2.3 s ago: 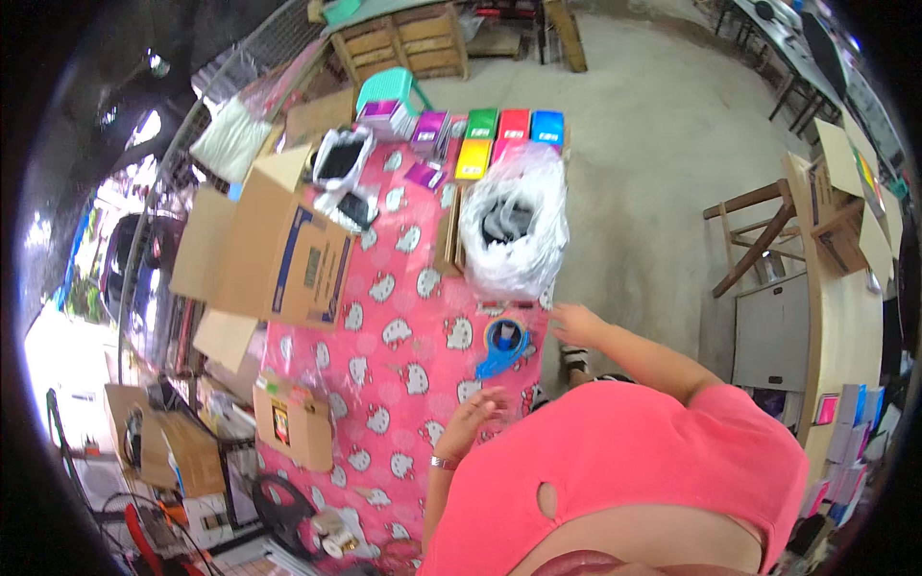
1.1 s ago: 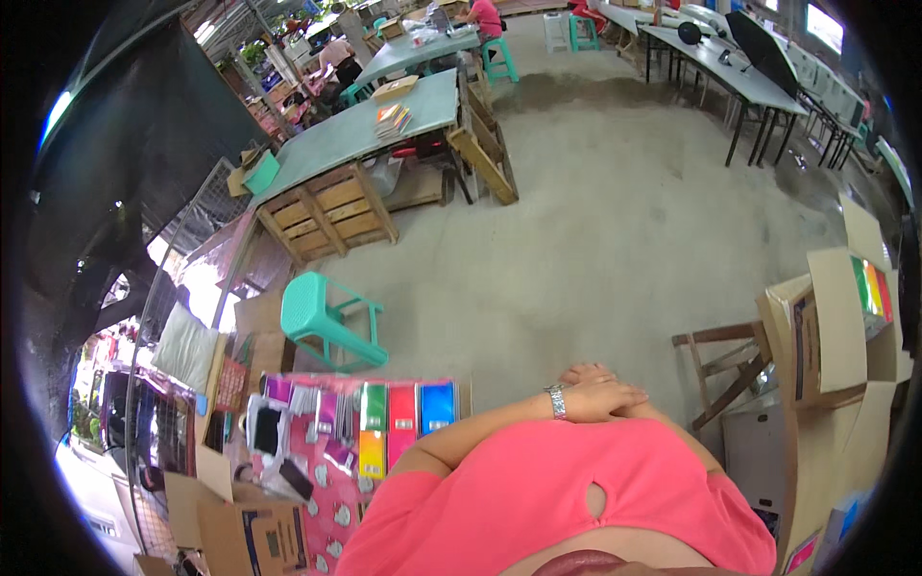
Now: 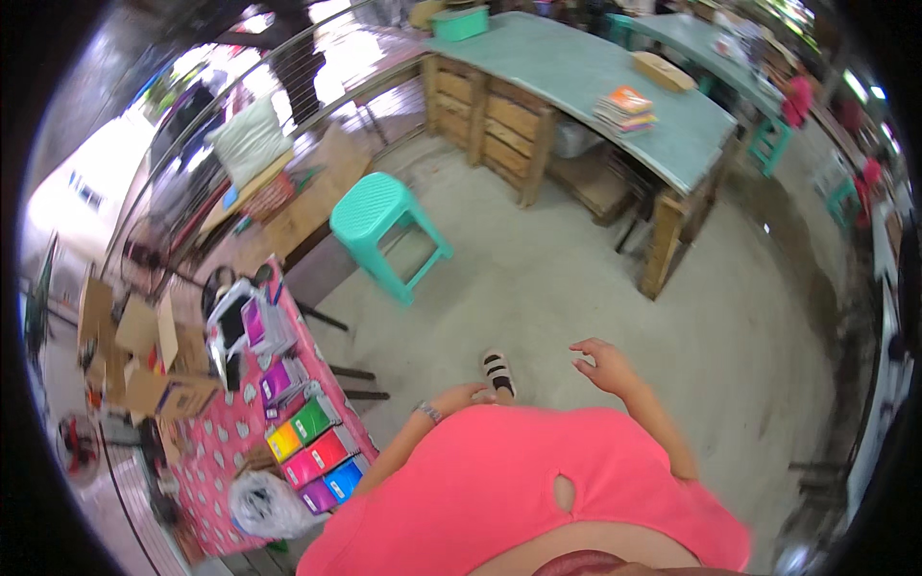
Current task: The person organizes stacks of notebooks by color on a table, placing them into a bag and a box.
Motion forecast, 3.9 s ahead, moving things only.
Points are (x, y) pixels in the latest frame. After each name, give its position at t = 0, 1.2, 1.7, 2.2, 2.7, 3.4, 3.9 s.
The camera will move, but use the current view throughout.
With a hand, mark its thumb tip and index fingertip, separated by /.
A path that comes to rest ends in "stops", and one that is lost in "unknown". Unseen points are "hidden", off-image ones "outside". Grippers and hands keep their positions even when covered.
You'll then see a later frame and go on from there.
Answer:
loose purple notebook cover: (272, 408) (272, 408) (272, 408) (293, 410) (292, 406) (277, 416) (239, 372)
black smartphone: (232, 372) (232, 372) (232, 372) (232, 372) (247, 391) (233, 375) (235, 377)
left hand: (491, 397)/(483, 390) (339, 355)/(340, 365) (278, 419)/(278, 430) (301, 419)/(291, 429) (305, 415)/(294, 427) (287, 423)/(289, 442) (246, 373)/(255, 384)
right hand: (578, 364)/(575, 351) (313, 225)/(308, 228) (252, 271)/(250, 275) (230, 293)/(229, 296) (250, 374)/(236, 387) (231, 361)/(228, 367) (230, 362)/(230, 363)

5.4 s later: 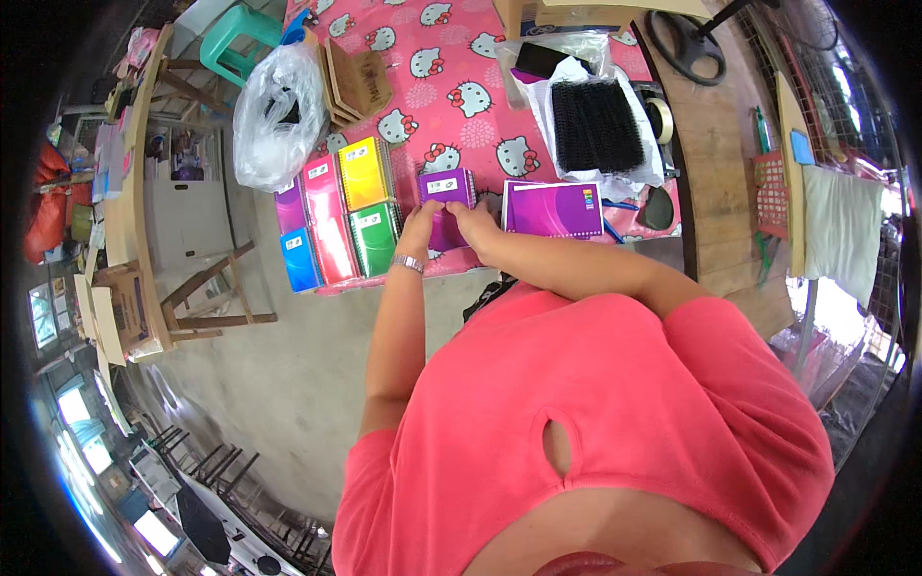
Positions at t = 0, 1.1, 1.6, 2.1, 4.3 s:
stack of purple spiral notebooks: (448, 202) (582, 217) (573, 198) (433, 140) (436, 160)
purple notebook: (556, 210) (556, 210) (556, 210) (556, 210) (552, 190)
left hand: (434, 200)/(441, 203) (579, 261)/(559, 165) (579, 251)/(575, 192) (417, 126)/(423, 120) (556, 211)/(561, 194)
right hand: (449, 202)/(473, 204) (589, 257)/(622, 165) (597, 240)/(615, 144) (600, 129)/(603, 113) (610, 217)/(605, 185)

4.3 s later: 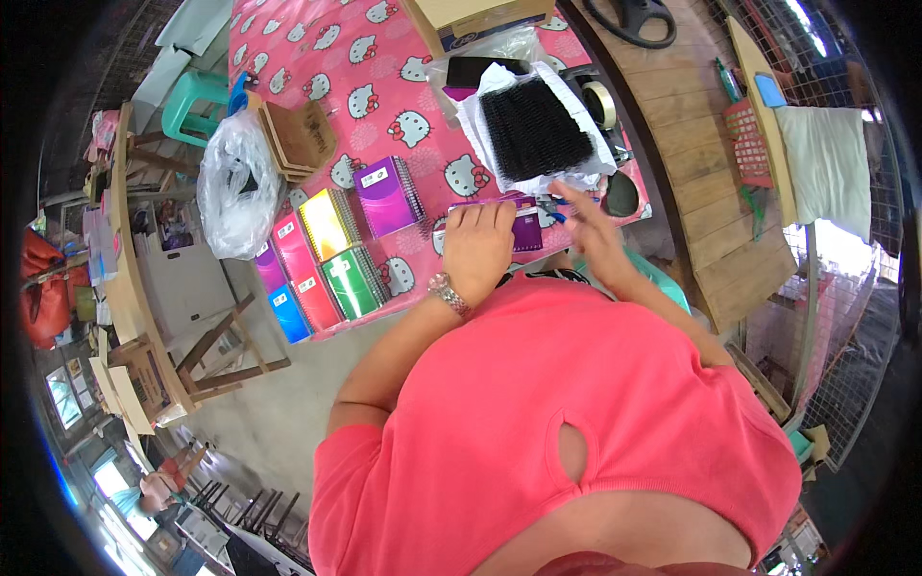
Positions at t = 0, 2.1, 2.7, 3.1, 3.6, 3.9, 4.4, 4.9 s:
purple notebook: (497, 209) (468, 238) (479, 237) (517, 231) (505, 212) (510, 217) (507, 222) (494, 225)
dark green rubber pad: (619, 196) hidden hidden (562, 134) (528, 178) (535, 189) (534, 188) (521, 198)
left hand: (507, 228)/(508, 209) (537, 213)/(531, 205) (543, 214)/(528, 208) (516, 204)/(498, 196) (518, 212)/(500, 204) (518, 215)/(495, 207) (519, 219)/(495, 206) (497, 221)/(477, 210)
right hand: (561, 224)/(552, 190) (576, 170)/(569, 170) (626, 180)/(620, 171) (580, 144)/(540, 142) (541, 199)/(516, 194) (551, 187)/(520, 196) (537, 193)/(510, 195) (524, 197)/(502, 197)

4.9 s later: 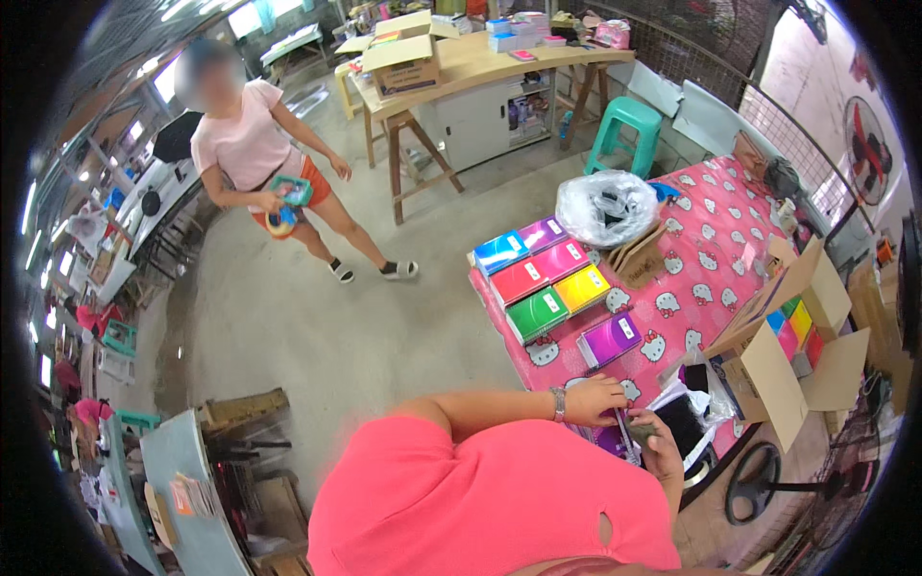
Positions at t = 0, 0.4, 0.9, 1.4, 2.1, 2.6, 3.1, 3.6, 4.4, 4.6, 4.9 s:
purple notebook: (618, 422) (623, 426) (633, 416) (629, 414) (630, 413) (632, 408) (621, 339) (602, 326) (610, 333) stops
blue-handled pliers: hidden hidden (618, 465) (620, 464) (661, 401) (657, 408) (636, 466) (673, 468) stops
dark green rubber pad: (643, 435) (647, 429) (630, 512) stops
black spiral binding coil: hidden hidden (661, 431) (653, 429) (656, 423) (661, 418) (633, 377) (609, 343) (618, 349) stops
black spiral binding coil: hidden hidden hidden hidden hidden hidden hidden hidden hidden (674, 432) (661, 451)
left hand: (611, 424)/(619, 408) (615, 423)/(621, 411) (614, 410)/(621, 400) (610, 402)/(611, 394) (609, 401)/(617, 396) (604, 398)/(615, 395) (633, 328)/(638, 329) (596, 334)/(614, 312) (580, 438)/(601, 435) stops
right hand: (649, 436)/(642, 422) (642, 431)/(647, 421) (621, 507)/(635, 514) (592, 475)/(611, 474) (597, 430)/(624, 423) (596, 425)/(614, 416) (594, 476)/(607, 476) (660, 417)/(669, 422) (668, 429)/(677, 422) (673, 434)/(681, 427) (662, 453)/(670, 441)

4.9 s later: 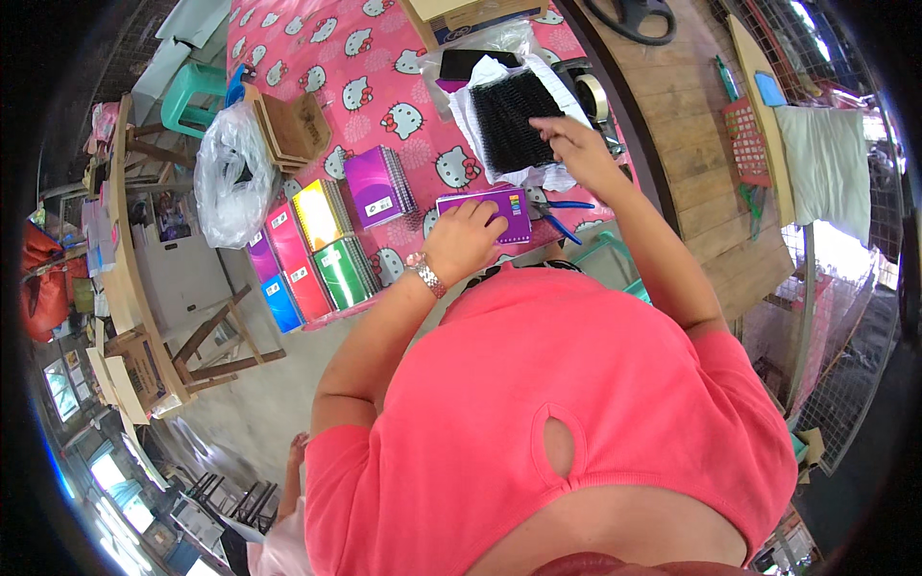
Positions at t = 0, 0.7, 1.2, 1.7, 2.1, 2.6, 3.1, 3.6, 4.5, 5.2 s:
dark green rubber pad: (615, 186) (615, 186) (615, 186) (615, 186) (615, 186) (611, 185) (583, 185) (540, 206) (517, 185) (565, 123)
black spiral binding coil: (546, 140) (542, 199) (535, 212) (533, 203) hidden hidden hidden hidden hidden (517, 201)
left hand: (493, 248)/(500, 224) (498, 215)/(496, 201) (505, 218)/(499, 206) (509, 210)/(509, 197) (516, 220)/(513, 202) (516, 227)/(513, 214) (505, 221)/(493, 206) (509, 224)/(497, 208) (492, 216)/(482, 197) (468, 212)/(462, 197)
right hand: (550, 140)/(536, 124) (542, 229)/(534, 187) (545, 216)/(525, 203) (539, 210)/(527, 191) (538, 222)/(533, 198) (604, 209)/(614, 196) (604, 204)/(567, 174) (562, 221)/(521, 204) (529, 203)/(509, 180) (574, 144)/(563, 110)

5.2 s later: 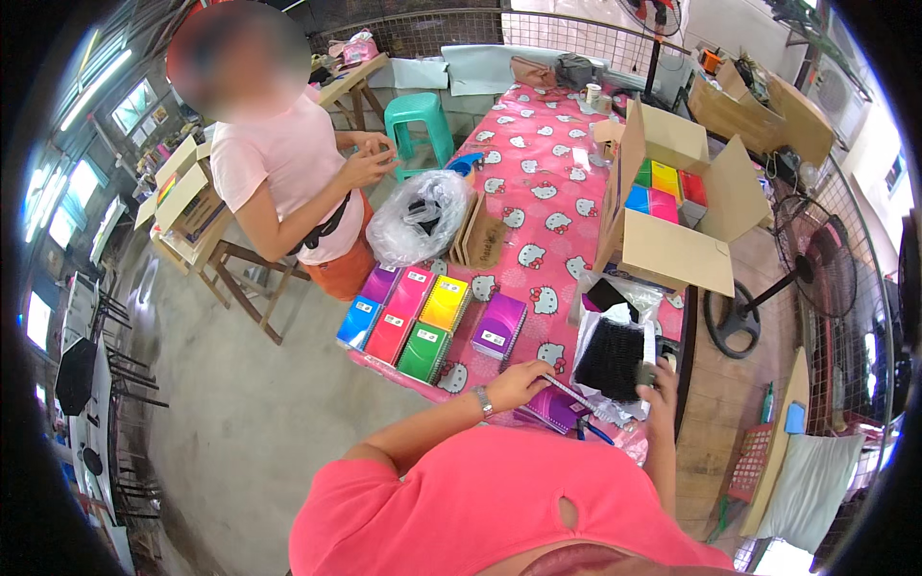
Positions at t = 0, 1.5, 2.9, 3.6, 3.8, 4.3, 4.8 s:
purple notebook: (563, 390) (575, 377) (494, 321) (507, 321) stops
purple notebook: (555, 410) (555, 410) (555, 410) (554, 398) (557, 397) (565, 381) (567, 380)
blue-handled pliers: (591, 429) (548, 402) (591, 430) (591, 430) (591, 430) (591, 430) hidden
dark green rubber pad: (645, 374) (643, 448) stops
black spiral binding coil: (583, 402) (591, 371) (510, 329) (522, 329) stops
black spiral binding coil: hidden hidden (624, 363) (612, 420) (602, 426) (598, 417) (589, 412)
left hand: (548, 387)/(551, 375) (538, 382)/(547, 371) (472, 336)/(465, 321) (541, 427)/(558, 415) (546, 423)/(557, 414) (568, 403)/(571, 394) (569, 403)/(576, 392)
right hand: (640, 392)/(648, 367) (546, 416)/(564, 394) (621, 364)/(630, 354) (605, 412)/(607, 397) (595, 425)/(596, 411) (592, 420)/(598, 407) (586, 422)/(590, 402)

